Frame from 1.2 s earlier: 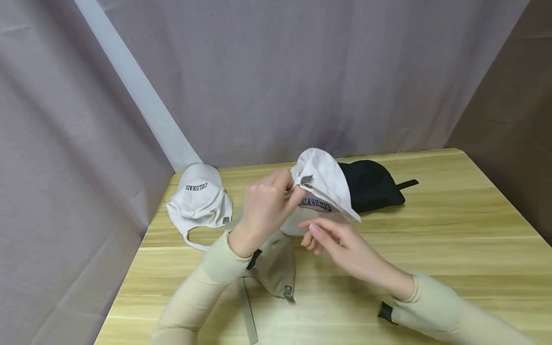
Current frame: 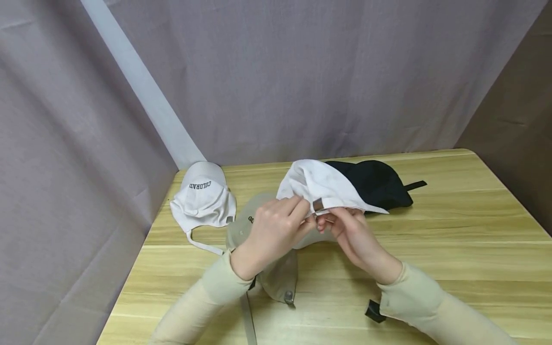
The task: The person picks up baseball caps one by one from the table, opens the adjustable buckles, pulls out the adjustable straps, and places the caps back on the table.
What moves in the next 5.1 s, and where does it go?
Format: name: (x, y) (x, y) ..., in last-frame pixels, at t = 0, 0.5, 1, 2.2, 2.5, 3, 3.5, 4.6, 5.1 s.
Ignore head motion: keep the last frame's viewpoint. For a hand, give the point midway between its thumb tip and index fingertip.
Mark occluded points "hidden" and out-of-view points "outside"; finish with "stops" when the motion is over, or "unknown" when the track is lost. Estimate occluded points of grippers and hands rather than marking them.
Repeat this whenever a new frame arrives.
white Colorado baseball cap: (319, 194) (322, 194) (323, 194) (323, 195) (327, 193) (328, 194) (324, 195) (322, 206) (327, 217)
left hand: (312, 214) (308, 215) (304, 216) (304, 214) (299, 216) (301, 213) (304, 215) (297, 236) (296, 255)
right hand: (331, 209) (333, 207) (334, 208) (337, 209) (346, 203) (341, 205) (337, 211) (337, 229) (348, 249)

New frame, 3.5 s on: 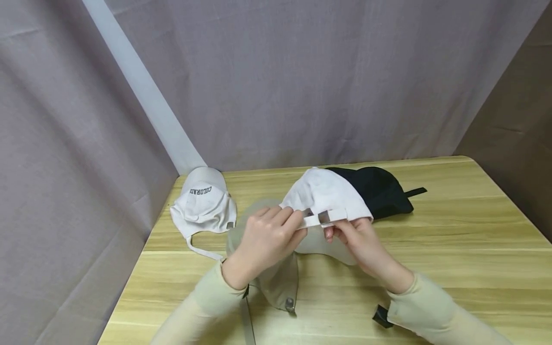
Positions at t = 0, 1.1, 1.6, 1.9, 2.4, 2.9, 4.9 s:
white Colorado baseball cap: (325, 201) (323, 212) (328, 223) (330, 233) (331, 252) (335, 257) (333, 246)
left hand: (305, 221) (298, 242) (298, 262) (299, 277) (298, 300) (306, 306) (308, 285)
right hand: (338, 217) (338, 235) (350, 256) (355, 270) (363, 290) (372, 298) (361, 285)

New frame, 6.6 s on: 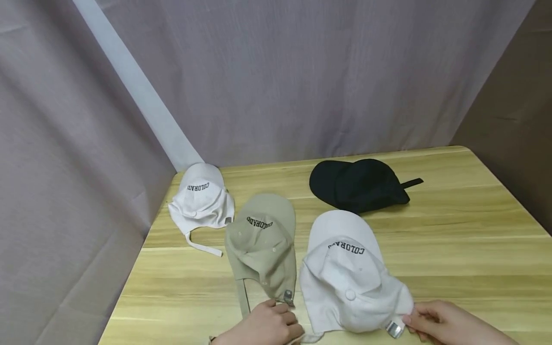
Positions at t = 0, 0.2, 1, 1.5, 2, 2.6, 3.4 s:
white Colorado baseball cap: (350, 273) (350, 274) (353, 271) (408, 273) (455, 256) (448, 211) (426, 191)
left hand: (306, 333) (300, 322) (338, 295) (387, 289) (424, 257) (423, 220) (409, 208)
right hand: (419, 321) (423, 299) (369, 295) (403, 301) (436, 273) (436, 229) (427, 210)

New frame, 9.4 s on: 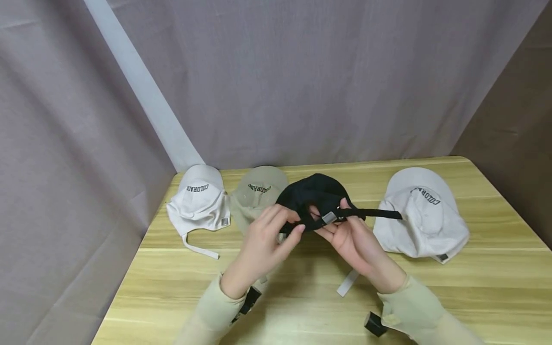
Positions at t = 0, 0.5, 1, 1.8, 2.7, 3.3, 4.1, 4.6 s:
left hand: (308, 221) (321, 224) (314, 225) (311, 230) (316, 221) (310, 216) (306, 215) (312, 220)
right hand: (342, 199) (330, 203) (321, 220) (321, 219) (333, 204) (320, 214) (325, 216) (321, 220)

